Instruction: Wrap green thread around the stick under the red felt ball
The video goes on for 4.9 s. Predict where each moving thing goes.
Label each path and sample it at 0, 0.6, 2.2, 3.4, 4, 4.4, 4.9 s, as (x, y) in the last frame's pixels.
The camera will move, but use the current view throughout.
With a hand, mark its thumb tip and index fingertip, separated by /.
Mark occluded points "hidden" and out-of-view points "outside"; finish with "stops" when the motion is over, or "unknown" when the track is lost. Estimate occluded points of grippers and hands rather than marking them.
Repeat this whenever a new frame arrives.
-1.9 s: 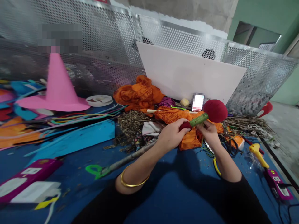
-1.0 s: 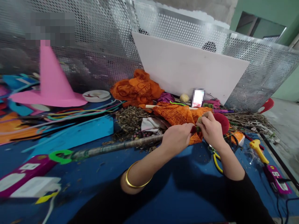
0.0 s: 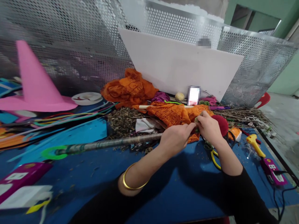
green thread: (197, 120) (198, 118) (200, 119) (190, 130) (195, 123) (195, 122) (195, 118)
left hand: (191, 132)/(193, 127) (190, 131)/(189, 129) (180, 128)/(184, 122) (185, 124)/(186, 121) (188, 129)/(187, 126) (191, 133)/(188, 130) (189, 133)/(190, 128)
right hand: (197, 121)/(197, 125) (196, 119)/(197, 124) (198, 118)/(194, 115) (192, 122)/(190, 131) (197, 123)/(195, 131) (196, 120)/(194, 129) (196, 118)/(196, 125)

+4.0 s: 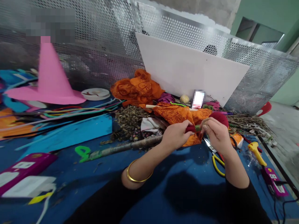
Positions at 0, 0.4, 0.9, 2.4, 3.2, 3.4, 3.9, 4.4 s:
stick with red felt ball: (154, 139) (156, 141) (157, 140) (160, 133) (160, 138) (158, 140) stops
left hand: (192, 132)/(191, 129) (195, 136)/(192, 133) (193, 136)/(194, 131) (190, 129)/(190, 125) (192, 130)/(195, 126) (192, 129)/(196, 125) (190, 128)/(193, 126) (191, 132)/(191, 129)
right hand: (204, 126)/(200, 134) (202, 124)/(200, 132) (202, 121)/(201, 129) (205, 123)/(203, 115) (203, 121)/(203, 130) (204, 120)/(205, 130) (199, 123)/(197, 133) (203, 123)/(203, 133)

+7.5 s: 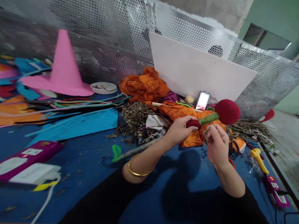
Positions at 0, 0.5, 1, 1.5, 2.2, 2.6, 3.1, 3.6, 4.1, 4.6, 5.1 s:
stick with red felt ball: (166, 137) (161, 137) (161, 139) (162, 138) (162, 136) (150, 129) (166, 134) (166, 133) (170, 135) (167, 138) (164, 141)
green thread: (207, 132) (204, 131) (202, 126) (204, 124) (207, 123) (218, 120) (215, 122) (210, 126) (208, 132) (201, 135) (207, 127)
left hand: (197, 129)/(199, 124) (195, 131)/(196, 130) (197, 136)/(196, 135) (197, 138)/(201, 133) (196, 136)/(198, 134) (189, 130)/(192, 126) (198, 134)/(198, 129) (196, 127)/(195, 122) (200, 129)/(198, 123) (197, 131)/(197, 127) (199, 134)/(198, 132)
right hand: (212, 126)/(211, 138) (206, 124)/(205, 135) (207, 121)/(203, 128) (205, 120)/(202, 125) (209, 120)/(208, 126) (234, 118)/(233, 123) unknown

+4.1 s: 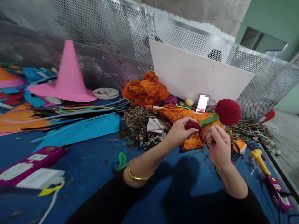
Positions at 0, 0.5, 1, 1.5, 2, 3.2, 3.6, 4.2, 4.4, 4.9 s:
stick with red felt ball: (171, 138) (167, 141) (165, 144) (164, 146) (166, 146) (157, 137) (172, 139) (174, 134) (176, 137) (179, 139)
green thread: (207, 134) (200, 137) (206, 129) (203, 126) (204, 126) (218, 124) (216, 125) (212, 127) (213, 131) (213, 137)
left hand: (199, 131)/(197, 125) (197, 133)/(197, 130) (199, 136)/(197, 134) (200, 139)/(199, 135) (197, 141)/(201, 133) (193, 138)/(195, 134) (201, 137)/(198, 131) (198, 130)/(195, 125) (201, 134)/(200, 127) (202, 135)/(202, 124)
right hand: (212, 127)/(210, 137) (204, 131)/(201, 142) (207, 131)/(202, 139) (205, 126)/(202, 134) (206, 125)/(207, 133) (233, 119)/(232, 125) unknown

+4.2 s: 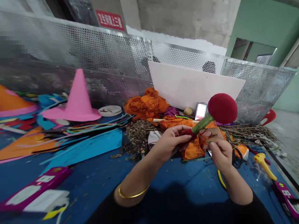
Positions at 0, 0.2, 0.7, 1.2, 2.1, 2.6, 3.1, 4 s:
stick with red felt ball: (173, 144) (175, 147) (178, 149) (178, 146) (179, 147) (180, 151) (182, 151) (182, 155)
green thread: (208, 134) (209, 138) (210, 144) (206, 141) (204, 139) (203, 140) stops
left hand: (195, 138)/(193, 133) (198, 142)/(198, 135) (200, 143)/(200, 132) (198, 141)/(197, 129) (203, 139)/(199, 135) (199, 148)/(197, 145) (204, 144)/(195, 144) (201, 139)/(192, 145)
right hand: (209, 142)/(203, 149) (215, 137)/(210, 148) (214, 134)/(214, 147) (209, 129)/(208, 134) (204, 131)/(202, 135) stops

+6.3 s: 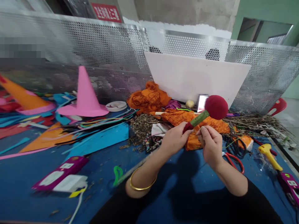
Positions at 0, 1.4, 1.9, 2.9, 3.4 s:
stick with red felt ball: (168, 142) (163, 148) (164, 148) (161, 142) (162, 142)
green thread: (200, 135) (200, 126) (202, 129) (219, 121) (198, 131)
left hand: (190, 130)/(188, 131) (197, 143)/(196, 141) (199, 142)/(202, 137) (194, 142)/(195, 138) (192, 135)/(191, 129)
right hand: (202, 127)/(198, 136) (203, 123)/(198, 127) (202, 124)/(200, 129) (235, 111)/(234, 117) (194, 135)/(189, 131)

